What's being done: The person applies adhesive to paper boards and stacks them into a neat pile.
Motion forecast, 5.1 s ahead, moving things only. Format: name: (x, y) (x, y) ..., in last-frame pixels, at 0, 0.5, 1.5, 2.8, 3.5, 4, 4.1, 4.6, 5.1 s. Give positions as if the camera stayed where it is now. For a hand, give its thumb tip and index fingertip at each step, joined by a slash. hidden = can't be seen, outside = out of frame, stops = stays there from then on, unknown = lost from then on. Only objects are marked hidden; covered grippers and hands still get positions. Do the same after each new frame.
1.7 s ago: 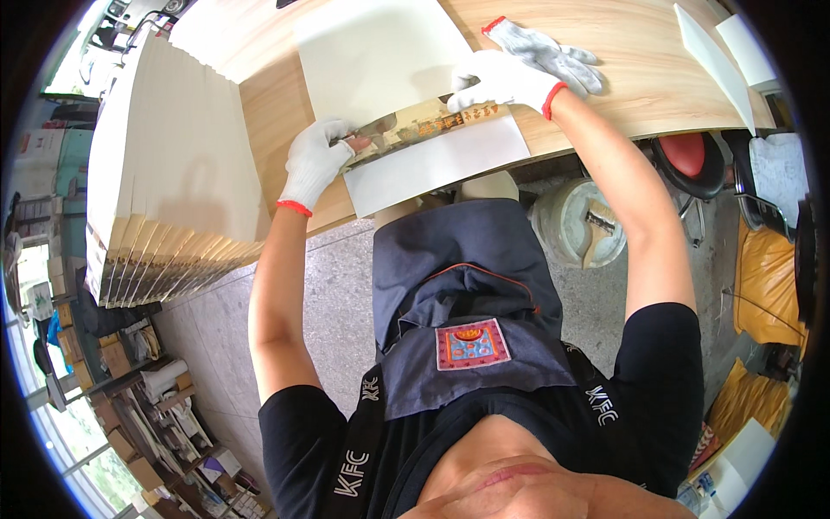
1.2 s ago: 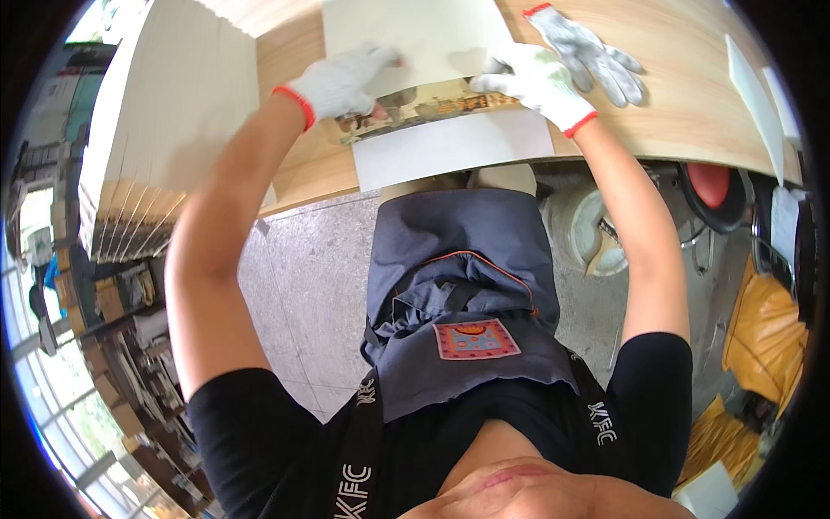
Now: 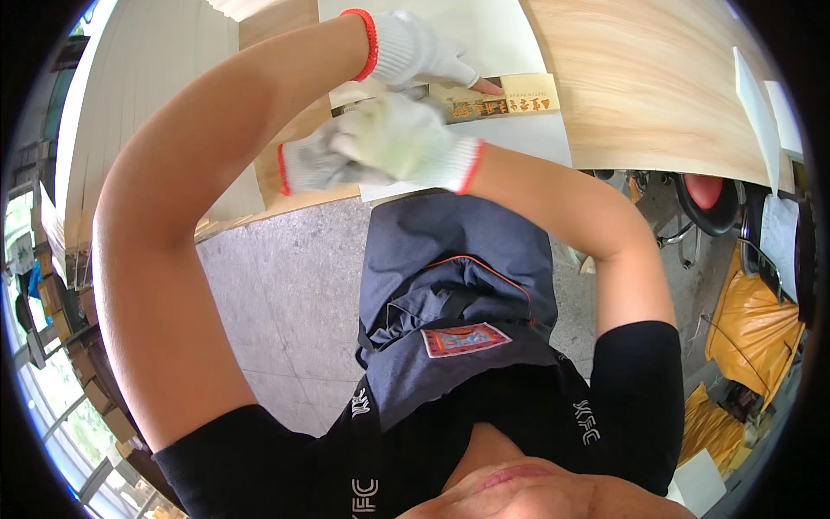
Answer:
white paper board with printed edge: (460, 39) (429, 12) (425, 9) (426, 5) (428, 17) (408, 9) (409, 14) outside (66, 121)
spare white glove with red cuff: (331, 156) (323, 151) (512, 121) (646, 85) stops
left hand: (397, 89)/(467, 81) (418, 78)/(498, 90) (394, 114)/(465, 92) (411, 101)/(449, 65) (348, 103)/(358, 91) (330, 87)/(340, 80) (329, 89)/(337, 80) (84, 247)/(102, 156) (53, 237)/(58, 216)
right hand: (381, 156)/(376, 139) (365, 146)/(376, 143) (526, 124)/(515, 112) (543, 94)/(535, 57) (538, 90)/(504, 74) outside/(468, 1) outside outside (96, 38)/(137, 21)

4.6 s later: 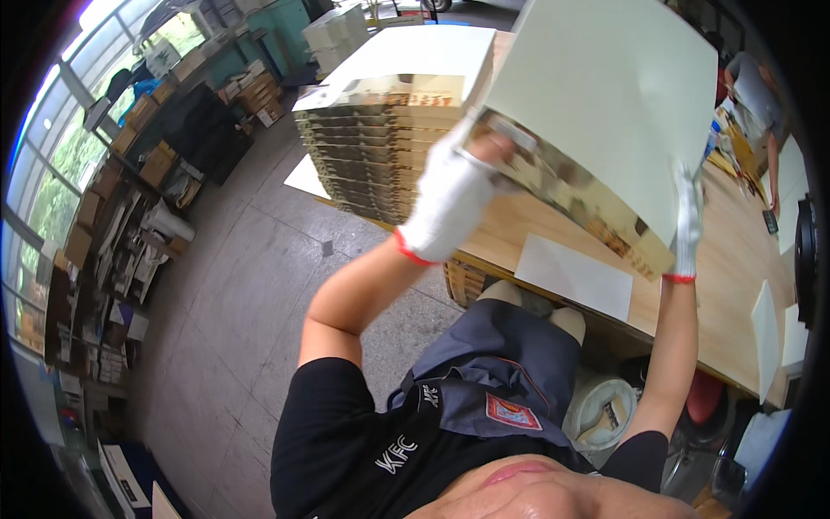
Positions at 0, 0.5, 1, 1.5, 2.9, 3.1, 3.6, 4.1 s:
white paper board with printed edge: (597, 123) (409, 54) (411, 57) (402, 54) (398, 61) (401, 59) (422, 54) (422, 54)
left hand: (498, 136)/(505, 125) (313, 78)/(318, 77) (310, 81)/(322, 83) (310, 76)/(299, 63) (300, 82)/(322, 82) (300, 87)/(319, 82) (361, 106)/(395, 80) (371, 114)/(425, 121)
right hand: (675, 169)/(662, 151) (471, 49)/(481, 69) (482, 51)/(493, 65) (456, 80)/(458, 69) (436, 113)/(440, 82) (449, 116)/(450, 83) (450, 154)/(454, 119) (453, 135)/(486, 109)

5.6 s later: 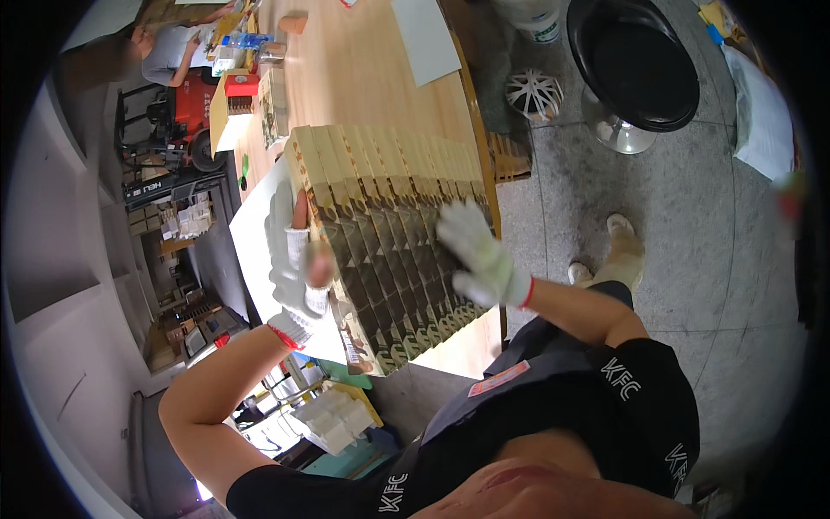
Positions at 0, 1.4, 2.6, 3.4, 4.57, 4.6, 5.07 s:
left hand: (317, 246)/(301, 190) (323, 243)/(305, 187) (319, 228)/(295, 172) (334, 230)/(311, 175) (334, 245)/(311, 183) stops
right hand: (444, 266)/(433, 212) (372, 240)/(343, 182) (478, 282)/(479, 223) (349, 225)/(316, 164) (457, 442)/(373, 382) (428, 390)/(366, 334) (337, 221)/(320, 148)

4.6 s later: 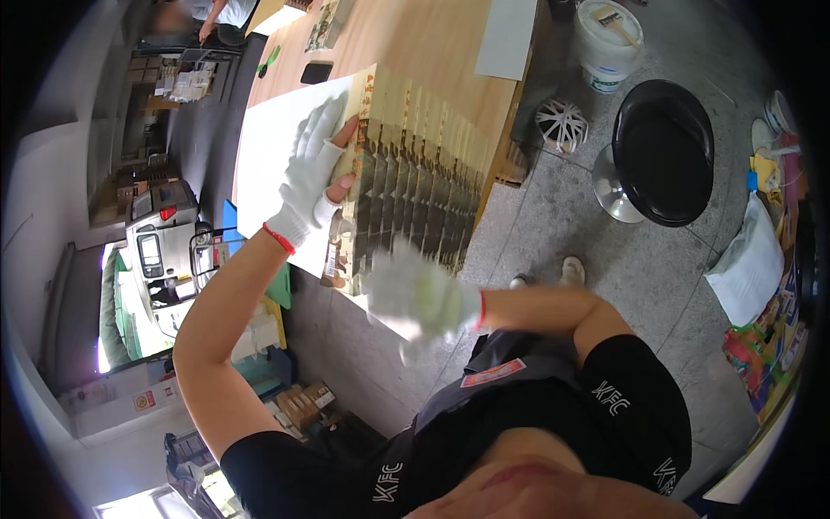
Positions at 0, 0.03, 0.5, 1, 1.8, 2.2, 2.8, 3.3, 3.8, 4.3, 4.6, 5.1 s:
left hand: (353, 177)/(353, 115) (353, 178)/(353, 115) (354, 176)/(354, 113) (353, 171)/(355, 110) (260, 359)/(242, 314) (237, 334)/(223, 302) (260, 314)/(252, 306) (285, 324)/(284, 321) (222, 215)/(224, 202) (203, 171)/(207, 155) (222, 141)/(228, 125) (255, 44)/(255, 36)
right hand: (393, 374)/(347, 302) (382, 325)/(352, 261) (361, 157)/(380, 93) (448, 140)/(459, 110) (433, 333)/(427, 325) (408, 341)/(409, 335) (197, 272)/(191, 271) (183, 265)/(181, 254) (295, 140)/(302, 119) (299, 164)/(302, 146) (305, 197)/(309, 184) (294, 199)/(297, 187)

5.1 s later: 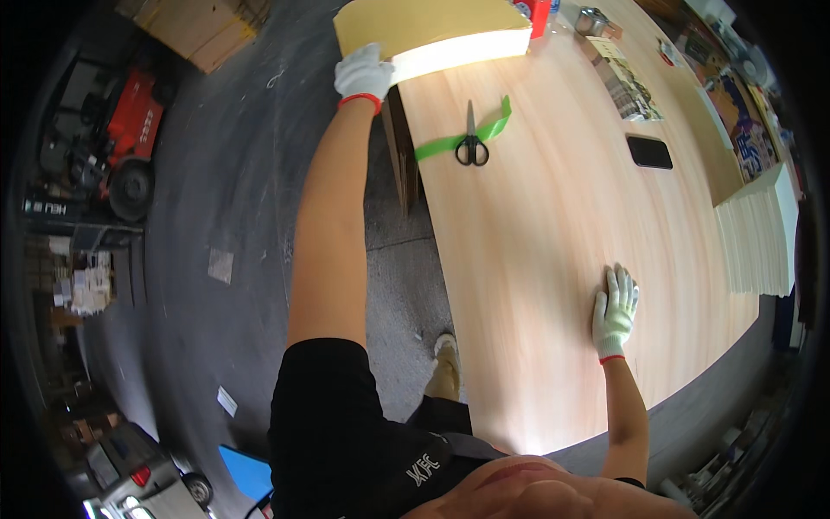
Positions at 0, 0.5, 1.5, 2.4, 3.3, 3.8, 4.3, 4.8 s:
yellow paper sheet: (428, 21) (433, 17) (521, 292) (543, 284) (543, 279) stops
left hand: (390, 63)/(377, 53) (386, 55)/(390, 46) (474, 369)/(485, 352) (537, 339)/(550, 313) (701, 254)/(687, 242) (750, 189)/(741, 186) (748, 200)/(741, 194) (735, 169)/(726, 173)
right hand: (604, 295)/(612, 271) (608, 301)/(614, 276) (627, 285)/(636, 270) (676, 407)/(674, 391) (783, 341)/(783, 317) (780, 187)/(770, 182) (777, 195)/(770, 196) (790, 235)/(771, 223)

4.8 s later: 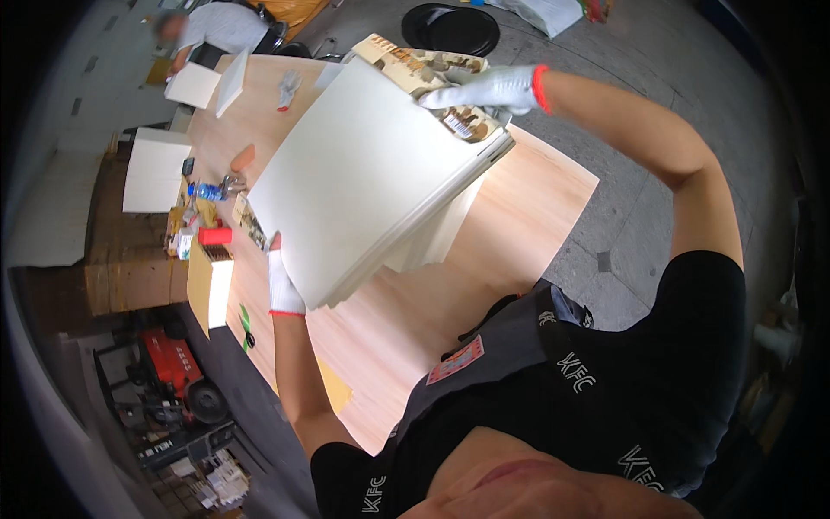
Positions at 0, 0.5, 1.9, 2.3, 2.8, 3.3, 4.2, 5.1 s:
bundle of white paper boards with printed edges: (370, 169) (381, 277) (411, 370) (429, 366) (441, 359) (437, 349) (305, 375) (316, 368)
left hand: (278, 228)/(299, 218) (319, 348)/(330, 325) (340, 416)/(357, 419) (360, 412)/(369, 393) (378, 412)/(378, 397) (391, 402)/(374, 393) (273, 396)/(283, 387) (289, 386)/(301, 380)
right hand: (421, 101)/(442, 98) (451, 228)/(450, 173) (419, 269)/(411, 290) (459, 238)/(442, 259) (489, 234)/(486, 248) (472, 239)/(473, 248) (316, 326)/(327, 317) (313, 339)/(329, 334)

